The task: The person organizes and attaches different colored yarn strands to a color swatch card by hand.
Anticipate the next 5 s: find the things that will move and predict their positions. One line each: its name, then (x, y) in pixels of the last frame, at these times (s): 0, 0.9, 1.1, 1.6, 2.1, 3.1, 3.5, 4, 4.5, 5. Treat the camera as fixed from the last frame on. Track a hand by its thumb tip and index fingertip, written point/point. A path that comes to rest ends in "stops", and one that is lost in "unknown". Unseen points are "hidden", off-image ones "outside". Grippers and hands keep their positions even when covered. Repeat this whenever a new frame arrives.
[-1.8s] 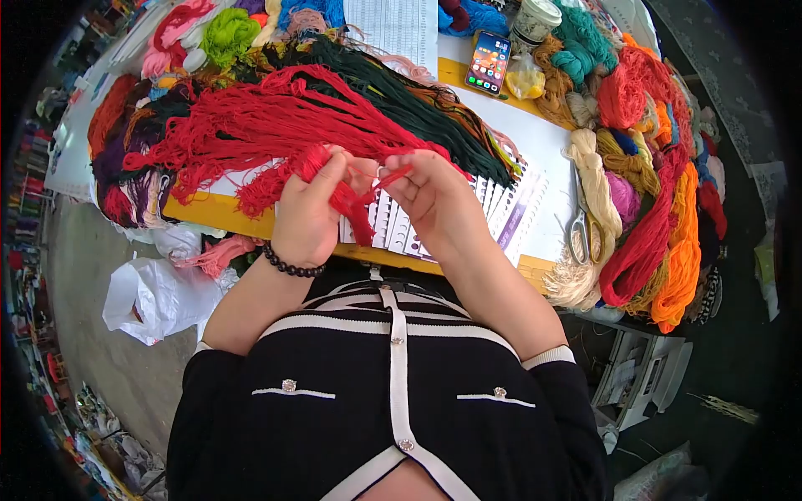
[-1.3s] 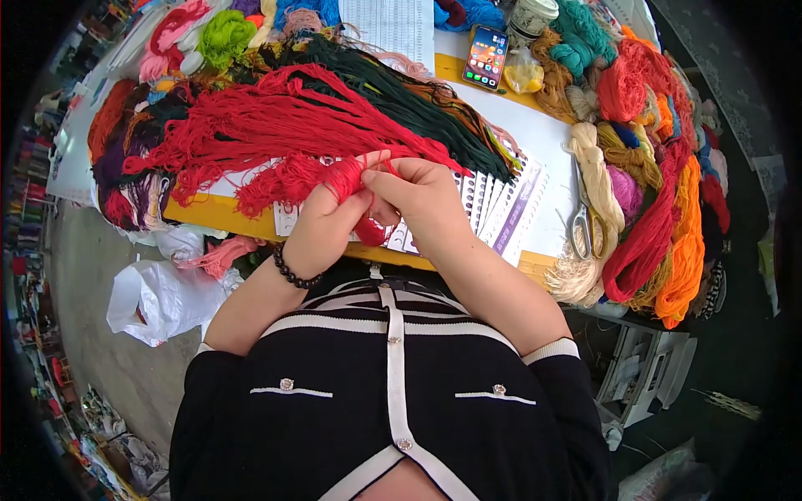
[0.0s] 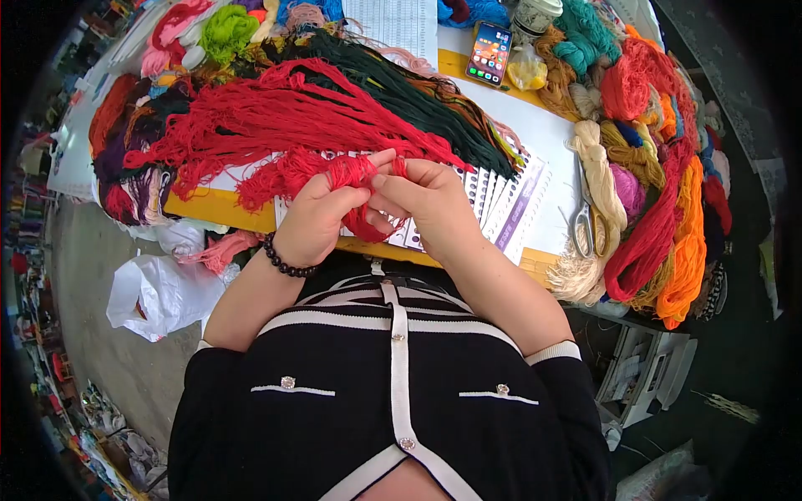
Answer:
red yarn hank: (343, 173) (349, 176) (346, 172) (266, 158) (226, 174) (370, 179) (362, 179) (367, 177) (368, 173) (378, 171)
small bunch of red yarn strands: hidden hidden hidden (584, 170) (601, 252) (554, 230) (573, 239) (575, 240) (568, 236) (521, 202)
left hand: (365, 194)/(388, 158) (374, 203)/(398, 159) (371, 192)/(393, 153) (215, 125)/(225, 103) (142, 136)/(145, 130) (468, 207)/(472, 196) (473, 159)/(478, 169) (489, 176)/(486, 169) (472, 167)/(470, 155) (496, 165)/(499, 150)
right hand: (380, 184)/(373, 184) (377, 183)/(374, 183) (381, 182)/(375, 176) (601, 186)/(598, 181) (688, 260)/(683, 260) (652, 219)/(643, 216) (505, 181)/(503, 187) (500, 170)/(496, 186) (501, 172)/(499, 180) (515, 173)/(511, 174)

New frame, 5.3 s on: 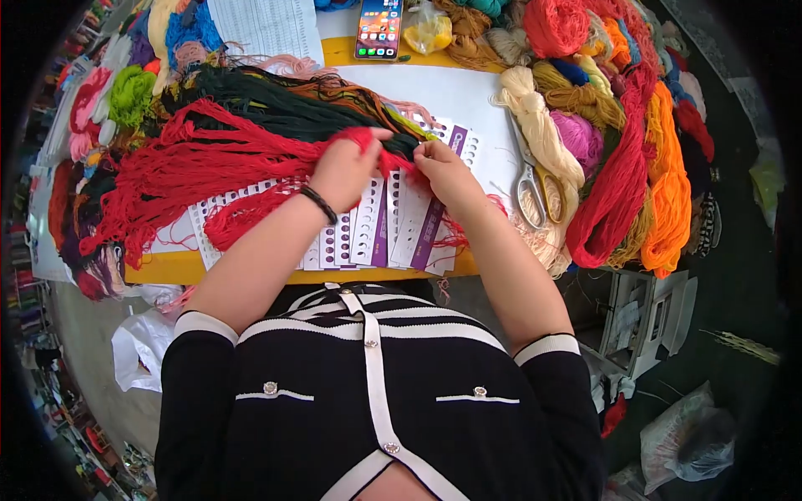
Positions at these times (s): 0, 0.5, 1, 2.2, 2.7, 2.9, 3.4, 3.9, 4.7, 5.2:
red yarn hank: (263, 208) (227, 190) (263, 196) (240, 228) (242, 226) (236, 227) (244, 228) stops
small bunch of red yarn strands: (403, 169) (293, 138) hidden hidden hidden hidden hidden hidden hidden hidden
white and purple punched swatch card: (401, 223) (371, 218) hidden hidden hidden hidden hidden hidden hidden hidden
left hand: (375, 145)/(385, 136) (166, 93)/(180, 76) (289, 213)/(309, 172) (264, 213)/(295, 204) (275, 212)/(301, 209) (264, 210)/(289, 204) (282, 235)/(301, 189) (281, 240)/(304, 203) stops
right hand: (417, 157)/(413, 159) (416, 166)/(413, 163) (325, 208)/(326, 201) (299, 225)/(291, 222) (293, 227)/(289, 222) (303, 219)/(296, 218) (287, 231)/(281, 227) (293, 233)/(290, 223) (292, 231)/(286, 228) (290, 240)/(291, 243)

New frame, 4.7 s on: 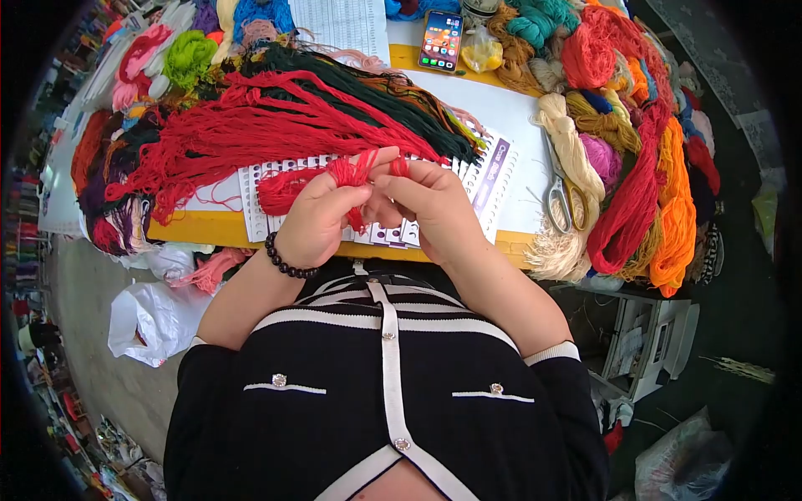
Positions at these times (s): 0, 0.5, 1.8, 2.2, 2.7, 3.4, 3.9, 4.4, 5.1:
red yarn hank: (332, 175) (328, 175) (304, 177) (322, 181) (321, 179) (235, 154) (193, 180) (313, 176) (359, 144)
small bunch of red yarn strands: hidden hidden hidden hidden hidden (554, 206) (586, 222) (488, 207) (559, 229)
left hand: (367, 186)/(392, 157) (364, 194)/(391, 162) (345, 168)/(369, 154) (373, 190)/(390, 155) (376, 192)/(393, 159) (146, 157)/(146, 144) (126, 172)/(126, 158) (436, 177)/(431, 223) (399, 154)/(409, 146)
right hand: (384, 180)/(377, 177) (384, 185)/(382, 189) (422, 157)/(417, 160) (379, 178)/(378, 181) (379, 181)/(381, 191) (651, 202)/(648, 206) (686, 216)/(680, 216) (453, 221)/(452, 207) (669, 192)/(663, 190)

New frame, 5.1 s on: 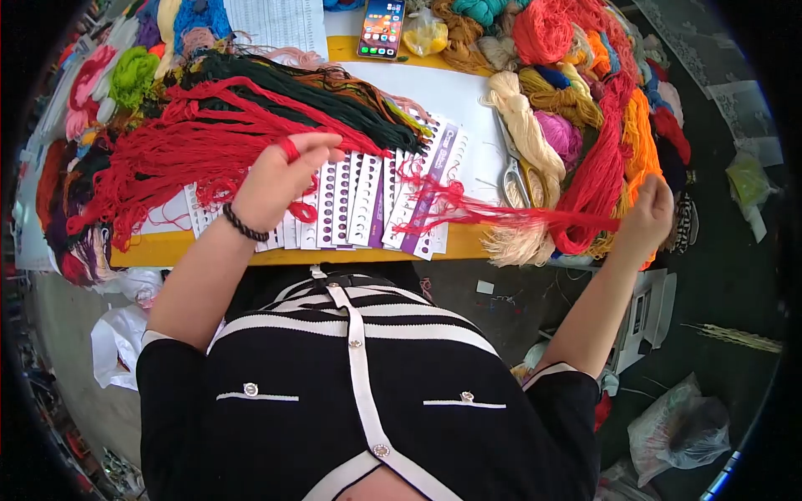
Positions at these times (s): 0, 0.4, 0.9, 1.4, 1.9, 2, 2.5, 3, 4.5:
red yarn hank: (288, 150) (358, 178) (371, 129) (373, 131) (370, 123) (370, 123) (377, 133) (312, 169) (300, 188)
small bunch of red yarn strands: (514, 215) (511, 204) (513, 204) (513, 202) (508, 200) (507, 200) (441, 175) (378, 148) hidden
left hand: (330, 157)/(342, 145) (385, 145)/(392, 153) (394, 158)/(389, 145) (397, 155)/(391, 144) (383, 154)/(378, 137) (381, 155)/(378, 138) (402, 147)/(406, 129) (331, 103)/(344, 107) (319, 206)/(346, 167)
right hand: (635, 170)/(628, 168) (414, 161)/(416, 167) (423, 157)/(420, 167) (412, 151)/(412, 170) (414, 154)/(418, 158) (416, 155)/(419, 159) (432, 152)/(427, 151) (422, 156)/(421, 155) (350, 197)/(346, 193)

